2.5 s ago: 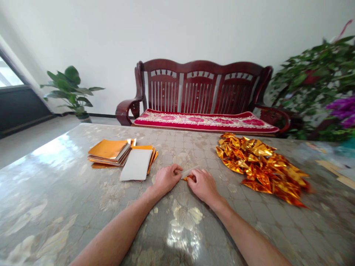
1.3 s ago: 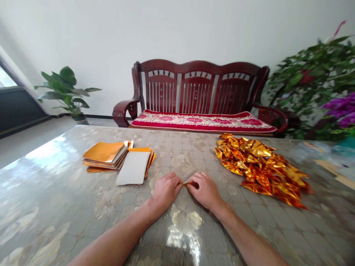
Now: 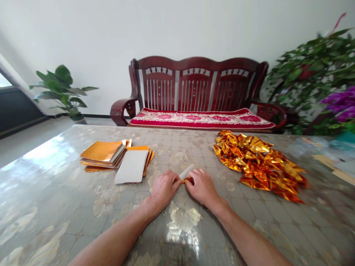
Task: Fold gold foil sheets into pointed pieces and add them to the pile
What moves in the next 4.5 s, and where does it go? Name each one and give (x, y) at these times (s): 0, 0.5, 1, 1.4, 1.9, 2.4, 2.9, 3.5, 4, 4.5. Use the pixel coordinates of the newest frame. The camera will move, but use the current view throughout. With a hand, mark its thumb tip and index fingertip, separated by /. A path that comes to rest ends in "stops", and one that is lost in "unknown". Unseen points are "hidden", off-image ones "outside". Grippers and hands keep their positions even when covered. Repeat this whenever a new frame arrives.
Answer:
folded gold foil sheet: (185, 177) (185, 176) (185, 177) (186, 177) (186, 177) (187, 176) (187, 177) (192, 177) (190, 180) (191, 181)
left hand: (179, 180)/(178, 184) (179, 180)/(179, 184) (179, 180)/(178, 184) (178, 180)/(177, 183) (180, 180)/(179, 181) (183, 183)/(183, 186) (184, 191)/(184, 191) (189, 193)/(194, 190) (190, 195)/(195, 194) (192, 197)/(195, 196)
right hand: (188, 179)/(190, 183) (187, 179)/(190, 183) (189, 176)/(192, 182) (191, 176)/(193, 182) (191, 177)/(193, 182) (190, 177)/(192, 179) (193, 175)/(193, 178) (203, 170)/(200, 170) (197, 172)/(196, 170) (196, 172)/(194, 172)

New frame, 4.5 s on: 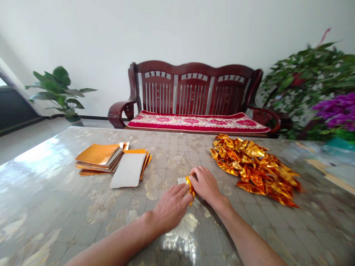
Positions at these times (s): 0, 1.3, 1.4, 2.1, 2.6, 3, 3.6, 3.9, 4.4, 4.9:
folded gold foil sheet: (189, 185) (190, 196) stops
left hand: (189, 201)/(192, 201) (187, 205)/(190, 197) (187, 206)/(190, 197) (187, 206)/(188, 196) (187, 205)/(188, 192) (186, 194)/(186, 183) stops
right hand: (193, 176)/(192, 176) (190, 181)/(187, 183) (190, 181)/(187, 183) (188, 183)/(186, 186) (189, 183)/(187, 187) (190, 183)/(187, 186) (194, 185)/(190, 185) (193, 185)/(190, 188) (193, 186)/(191, 191) (193, 188)/(191, 194)

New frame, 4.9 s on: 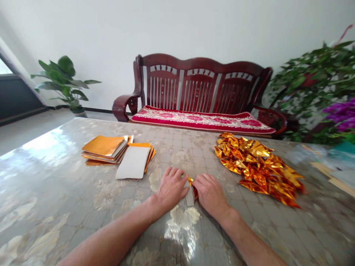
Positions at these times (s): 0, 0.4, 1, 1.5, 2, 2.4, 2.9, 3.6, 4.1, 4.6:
folded gold foil sheet: (192, 191) (193, 190) (192, 190) (192, 190) (192, 190) (190, 190) (192, 190) (189, 182) (188, 184) (188, 181)
left hand: (189, 186)/(190, 178) (189, 188)/(194, 183) (189, 188)/(191, 184) (188, 188)/(190, 185) (187, 188)/(190, 185) (187, 188)/(190, 185) (193, 199)/(194, 187) (183, 194)/(184, 193) (184, 192)/(185, 190) (188, 196)/(193, 190)
right hand: (197, 183)/(195, 189) (200, 184)/(194, 186) (200, 190)/(195, 187) (200, 188)/(201, 191) (204, 190)/(199, 190) (195, 191)/(197, 192) (195, 187)/(193, 189) (201, 188)/(195, 190) (197, 187)/(192, 189) (196, 182)/(189, 168)

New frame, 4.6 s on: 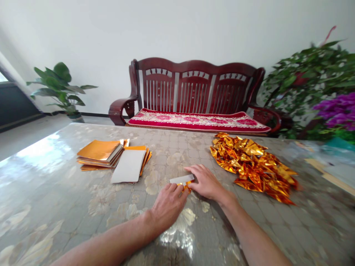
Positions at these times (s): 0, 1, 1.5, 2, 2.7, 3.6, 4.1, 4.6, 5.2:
folded gold foil sheet: (183, 183) (186, 185) (184, 188) (185, 188) (185, 189) (185, 188) (181, 184) (184, 184) (183, 186)
left hand: (183, 198)/(188, 191) (184, 191)/(185, 192) (180, 187)/(180, 183) (178, 184)/(177, 188) (181, 190)/(176, 192) (177, 187)/(177, 186) (176, 182)/(180, 184) (176, 184)/(182, 182) (179, 184)/(185, 187)
right hand: (191, 183)/(184, 170) (189, 186)/(189, 181) (190, 183)/(187, 183) (189, 184)/(186, 185) (192, 186)/(194, 191) (193, 189)/(192, 191) (190, 186)/(189, 187) (190, 184)/(187, 186) (187, 188)/(184, 187)

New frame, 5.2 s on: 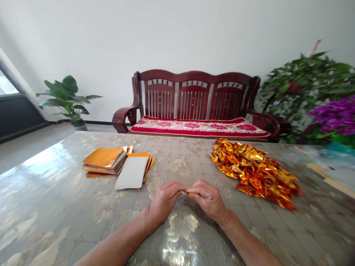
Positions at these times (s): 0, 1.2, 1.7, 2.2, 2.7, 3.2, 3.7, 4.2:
folded gold foil sheet: (185, 191) (186, 195) (185, 194) (187, 193) (182, 182) (185, 186) (184, 187) (184, 190)
left hand: (181, 189)/(187, 192) (182, 192)/(185, 198) (184, 190)/(185, 195) (185, 191)/(186, 192) (178, 177)/(175, 180) (186, 185)/(179, 185) (187, 190)/(179, 184) (185, 186)/(176, 185)
right hand: (189, 193)/(186, 193) (188, 190)/(188, 197) (190, 188)/(189, 193) (188, 184)/(187, 187) (193, 187)/(191, 176) (191, 187)/(191, 184) (193, 189)/(190, 189) (192, 191)/(189, 191)

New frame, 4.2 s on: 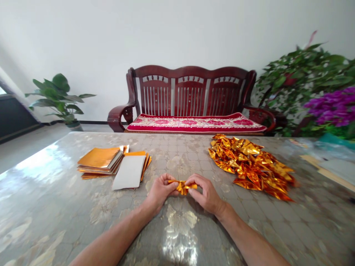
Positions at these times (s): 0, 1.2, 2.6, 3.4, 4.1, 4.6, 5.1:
left hand: (182, 183)/(174, 182) (182, 181)/(181, 183) (181, 182)/(184, 185) (179, 180)/(177, 187) (180, 182)/(180, 179) (181, 179)/(178, 185) (182, 182)/(180, 185)
right hand: (190, 188)/(187, 188) (186, 187)/(183, 183) (187, 179)/(189, 182) (188, 179)/(185, 176) (187, 181)/(187, 189) stops

